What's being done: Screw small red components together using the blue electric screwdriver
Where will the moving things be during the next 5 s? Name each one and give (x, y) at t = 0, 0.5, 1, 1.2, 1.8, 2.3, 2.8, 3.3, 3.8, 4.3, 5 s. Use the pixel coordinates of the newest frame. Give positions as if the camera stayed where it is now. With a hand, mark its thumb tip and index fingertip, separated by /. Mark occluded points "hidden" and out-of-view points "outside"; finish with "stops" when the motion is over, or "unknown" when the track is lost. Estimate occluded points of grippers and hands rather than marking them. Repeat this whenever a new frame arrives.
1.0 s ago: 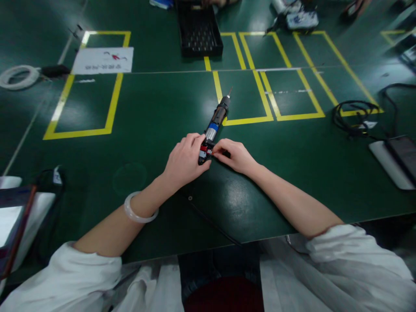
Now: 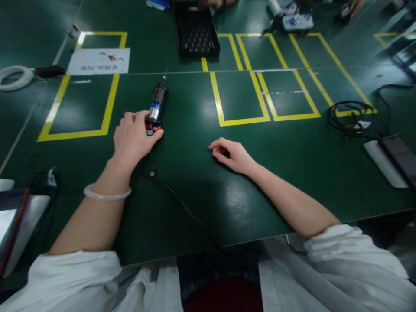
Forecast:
black and blue electric screwdriver: (157, 104) (129, 101) (127, 102) (127, 102) (127, 102) (127, 102) (127, 102) (127, 102) (127, 102) (162, 113) (206, 127)
small red switch component: (157, 128) (136, 123) (153, 115) (201, 146) (209, 152) (213, 152) (210, 151) stops
left hand: (165, 130)/(150, 114) (141, 125)/(130, 116) (157, 121)/(156, 115) (202, 145)/(205, 136) (209, 148)/(209, 151) (212, 156)/(209, 151) (211, 155)/(209, 151) (210, 156)/(210, 150) (166, 127)/(156, 112) unknown

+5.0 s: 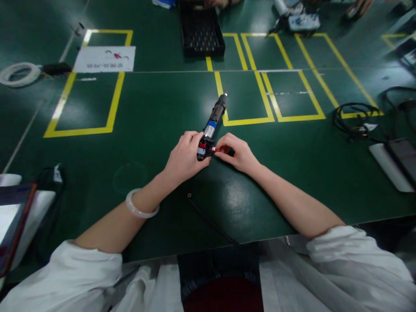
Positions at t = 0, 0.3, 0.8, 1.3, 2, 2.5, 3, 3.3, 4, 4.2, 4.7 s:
black and blue electric screwdriver: (212, 126) (217, 127) (217, 127) (194, 112) (120, 95) stops
small red switch component: (214, 149) (213, 152) (212, 151) (187, 138) (120, 116) (124, 106) (209, 146) (215, 150) stops
left hand: (207, 157)/(205, 136) (210, 159)/(209, 138) (215, 156)/(208, 138) (189, 142)/(184, 121) (129, 120)/(111, 105) (131, 111)/(128, 106) (211, 151)/(213, 145) (214, 155)/(216, 141) (213, 152)/(214, 148) stops

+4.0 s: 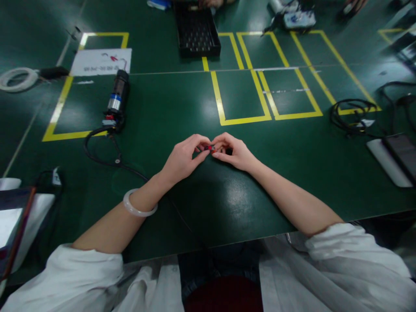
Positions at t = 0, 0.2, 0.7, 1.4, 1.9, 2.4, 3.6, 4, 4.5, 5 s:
black and blue electric screwdriver: (117, 99) (117, 99) (117, 99) (116, 98) (149, 106) (194, 116) (213, 124) (193, 115) (132, 100) (123, 100)
small red switch component: (211, 148) (212, 149) (212, 149) (212, 149) (213, 148) (213, 146) (211, 148) (188, 139) (132, 122) (127, 121)
left hand: (209, 152)/(211, 147) (211, 153)/(212, 149) (212, 153)/(211, 150) (124, 127)/(106, 110) unknown

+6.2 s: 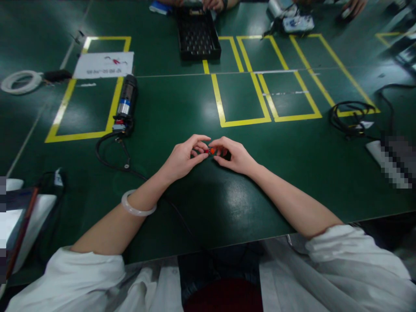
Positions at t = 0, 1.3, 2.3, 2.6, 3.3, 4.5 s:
black and blue electric screwdriver: (125, 104) (125, 104) (125, 104) (129, 103) (202, 124) (211, 126)
left hand: (209, 155)/(210, 141) (212, 154)/(211, 150) (144, 128)/(120, 111) (140, 130)/(125, 118) (199, 154)/(195, 134) (206, 153)/(203, 134)

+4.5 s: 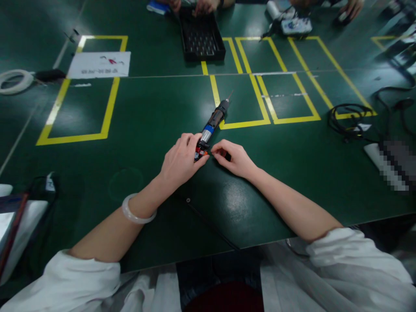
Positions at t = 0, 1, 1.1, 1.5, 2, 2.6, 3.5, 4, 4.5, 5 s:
black and blue electric screwdriver: (211, 129) (116, 104) (115, 103) (115, 104) (115, 104) (115, 104) (115, 104) (115, 104) (116, 104) (129, 108)
small red switch component: (203, 153) (122, 123) (123, 123) (134, 115) (210, 154) stops
left hand: (205, 156)/(202, 137) (134, 122)/(113, 114) (135, 124)/(118, 119) (141, 121)/(138, 116) (209, 158)/(211, 156) (207, 152)/(209, 146) (210, 158)/(209, 152) (203, 150)/(203, 141) (133, 129)/(110, 114) (153, 133)/(130, 119)

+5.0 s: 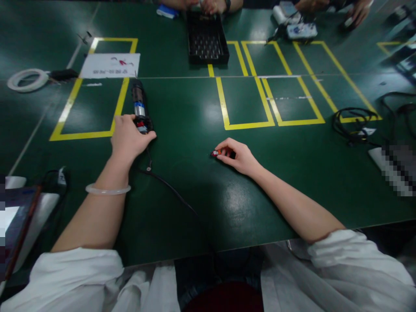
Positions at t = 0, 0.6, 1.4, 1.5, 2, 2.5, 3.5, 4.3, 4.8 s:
black and blue electric screwdriver: (140, 107) (209, 128) (216, 130) (216, 130) (208, 125) (154, 106) (120, 101) stops
small red switch component: (216, 153) (217, 151) (214, 153) (214, 153) (202, 148) (155, 126) (122, 113) (215, 156) (216, 155)
left hand: (159, 132)/(139, 118) (208, 159)/(203, 137) (214, 159)/(208, 141) (215, 157)/(207, 141) (204, 151)/(199, 130) (162, 128)/(149, 111) (126, 115)/(120, 111) (214, 152)/(218, 148) (217, 157)/(215, 154)

